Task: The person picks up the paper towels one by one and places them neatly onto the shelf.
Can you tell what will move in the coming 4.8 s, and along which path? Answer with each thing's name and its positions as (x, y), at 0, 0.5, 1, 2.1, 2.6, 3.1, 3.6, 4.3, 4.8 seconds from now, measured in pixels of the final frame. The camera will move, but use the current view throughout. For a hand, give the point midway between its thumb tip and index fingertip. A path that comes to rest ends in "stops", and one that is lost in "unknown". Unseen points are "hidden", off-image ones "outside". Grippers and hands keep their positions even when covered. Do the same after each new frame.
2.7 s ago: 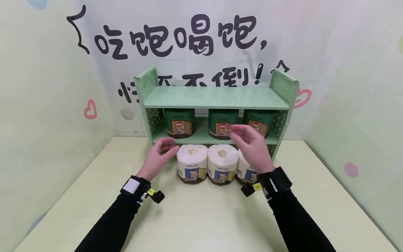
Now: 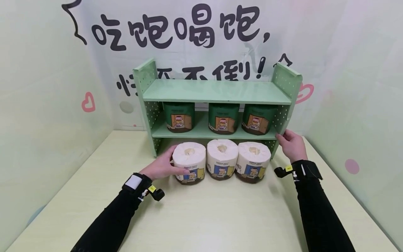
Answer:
white wrapped paper roll with cartoon print: (189, 163) (189, 164) (188, 165) (183, 144) (173, 105) (173, 87) (173, 82) (171, 77) (171, 75)
left hand: (180, 157) (180, 158) (179, 156) (172, 133) (161, 93) (161, 73) (158, 72) (156, 69) (157, 67)

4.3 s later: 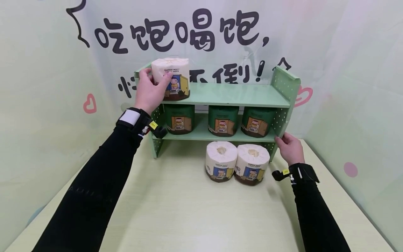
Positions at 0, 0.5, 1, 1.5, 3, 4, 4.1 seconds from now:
left hand: (157, 71) (158, 70) (156, 72) (154, 83) (195, 136) (208, 152) (209, 154)

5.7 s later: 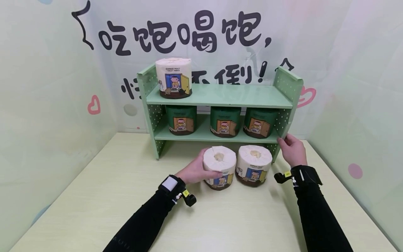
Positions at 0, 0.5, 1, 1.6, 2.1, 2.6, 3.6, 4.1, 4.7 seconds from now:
white wrapped paper roll with cartoon print: (219, 167) (219, 168) (219, 169) (219, 170) (220, 169) (219, 166) (220, 164) (219, 145) (219, 117)
left hand: (211, 161) (210, 162) (209, 162) (210, 163) (211, 161) (210, 157) (211, 152) (210, 133) (208, 103)

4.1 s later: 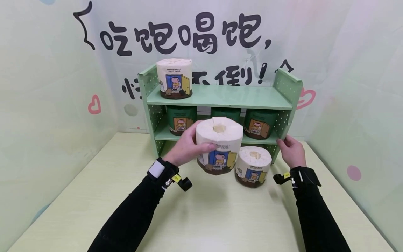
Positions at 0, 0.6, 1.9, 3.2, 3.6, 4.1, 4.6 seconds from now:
white wrapped paper roll with cartoon print: (219, 145) (219, 117) (220, 92) (220, 85) (217, 83) (217, 81) (220, 80)
left hand: (210, 133) (209, 104) (211, 83) (206, 77) (203, 78) (206, 81) (206, 84)

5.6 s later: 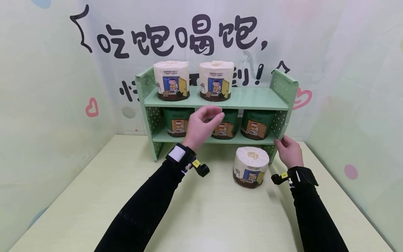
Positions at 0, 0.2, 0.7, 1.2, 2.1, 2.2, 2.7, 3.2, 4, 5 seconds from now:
left hand: (216, 112) (219, 121) (226, 137) (232, 154) (238, 159) (238, 159) (236, 161) (239, 166) stops

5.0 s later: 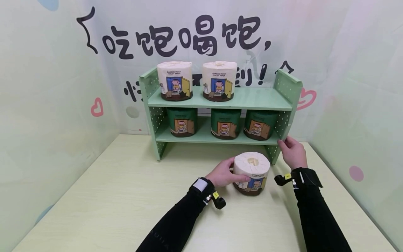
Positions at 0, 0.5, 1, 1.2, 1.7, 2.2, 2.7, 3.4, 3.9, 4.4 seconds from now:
white wrapped paper roll with cartoon print: (251, 174) (253, 175) (254, 175) (254, 173) (255, 171) (260, 167) (262, 158) (264, 134) (264, 111) (265, 98)
left hand: (242, 168) (242, 169) (244, 168) (243, 166) (245, 163) (248, 158) (249, 148) (250, 124) (251, 100) (251, 88)

